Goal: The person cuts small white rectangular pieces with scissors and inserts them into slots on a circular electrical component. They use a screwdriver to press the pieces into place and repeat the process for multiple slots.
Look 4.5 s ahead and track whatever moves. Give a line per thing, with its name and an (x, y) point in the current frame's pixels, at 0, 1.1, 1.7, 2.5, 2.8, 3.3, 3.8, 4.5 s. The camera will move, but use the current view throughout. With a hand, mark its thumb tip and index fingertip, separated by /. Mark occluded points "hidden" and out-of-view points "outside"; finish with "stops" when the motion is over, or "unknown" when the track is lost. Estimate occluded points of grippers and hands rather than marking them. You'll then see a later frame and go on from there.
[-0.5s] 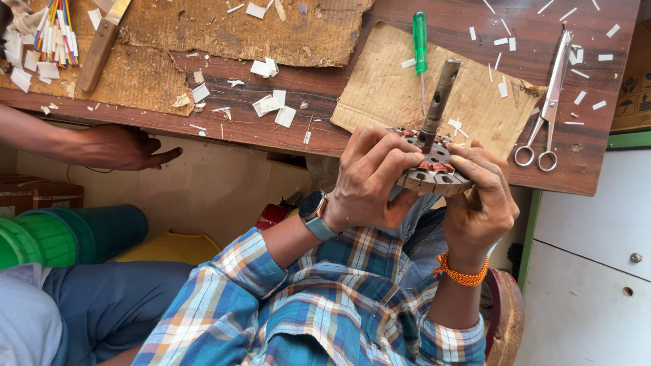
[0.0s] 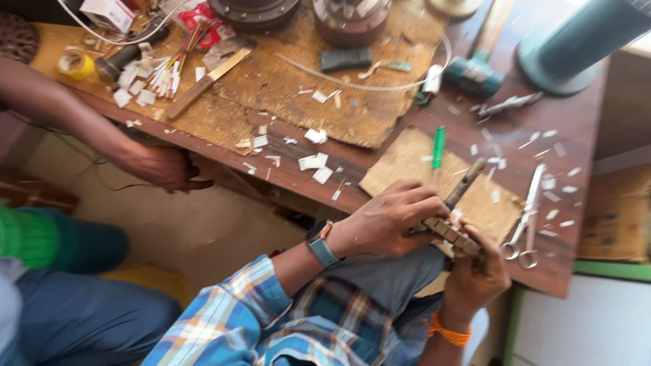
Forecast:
circular slotted stator with metal shaft: (451, 228) (446, 202) (453, 212) (440, 210) (445, 212) (450, 232) (451, 234) (451, 220)
green-handled screwdriver: (437, 157) (437, 157) (437, 157) (437, 157) (437, 157) (437, 157) (436, 152) (463, 216)
left hand: (433, 244)/(446, 216) (428, 262)/(428, 259) outside outside (435, 273)/(455, 232) (437, 250)/(449, 219) (439, 248)/(452, 222) (438, 232)/(447, 205)
right hand: (461, 237)/(470, 226) (439, 198)/(464, 183) (448, 216)/(473, 205) (468, 218)/(461, 200) (475, 215)/(470, 188) (524, 223)/(524, 193) (430, 162)/(446, 126) (519, 183)/(514, 174)

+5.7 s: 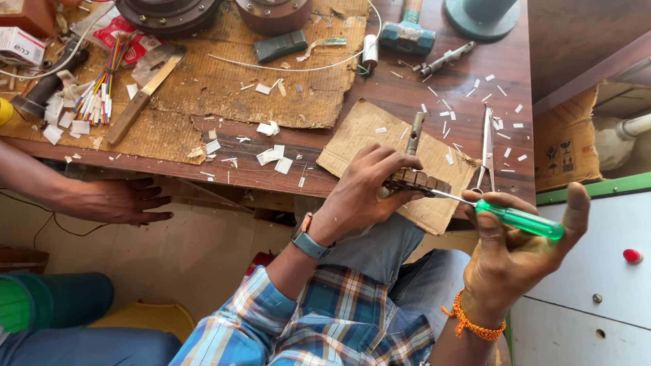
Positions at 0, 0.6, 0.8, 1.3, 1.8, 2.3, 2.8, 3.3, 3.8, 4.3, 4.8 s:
circular slotted stator with metal shaft: (416, 179) (417, 183) (422, 178) (417, 186) (413, 216) (410, 213) (412, 210) (416, 207) (411, 203) (402, 196) (402, 203)
green-handled screwdriver: (498, 213) (479, 200) (475, 209) (482, 223) (509, 273) (470, 278) (460, 252) (471, 232) (477, 222) (499, 230) (480, 238)
left hand: (418, 199)/(420, 164) (428, 197)/(423, 168) (430, 192)/(425, 167) (421, 204)/(427, 174) (407, 241)/(424, 214) (409, 244)/(426, 216) (412, 239)/(430, 217) (419, 235)/(431, 210) (414, 225)/(425, 198) (393, 217)/(404, 188) (392, 227)/(407, 200)
right hand: (484, 211)/(574, 195) (456, 188)/(495, 192) (454, 190)/(485, 193) (467, 218)/(496, 211) (502, 268)/(529, 269) (456, 261)/(485, 271) (436, 237)/(465, 235) (447, 224)/(476, 216) (458, 216)/(483, 209) (497, 228)/(514, 222) (466, 232)/(493, 231)

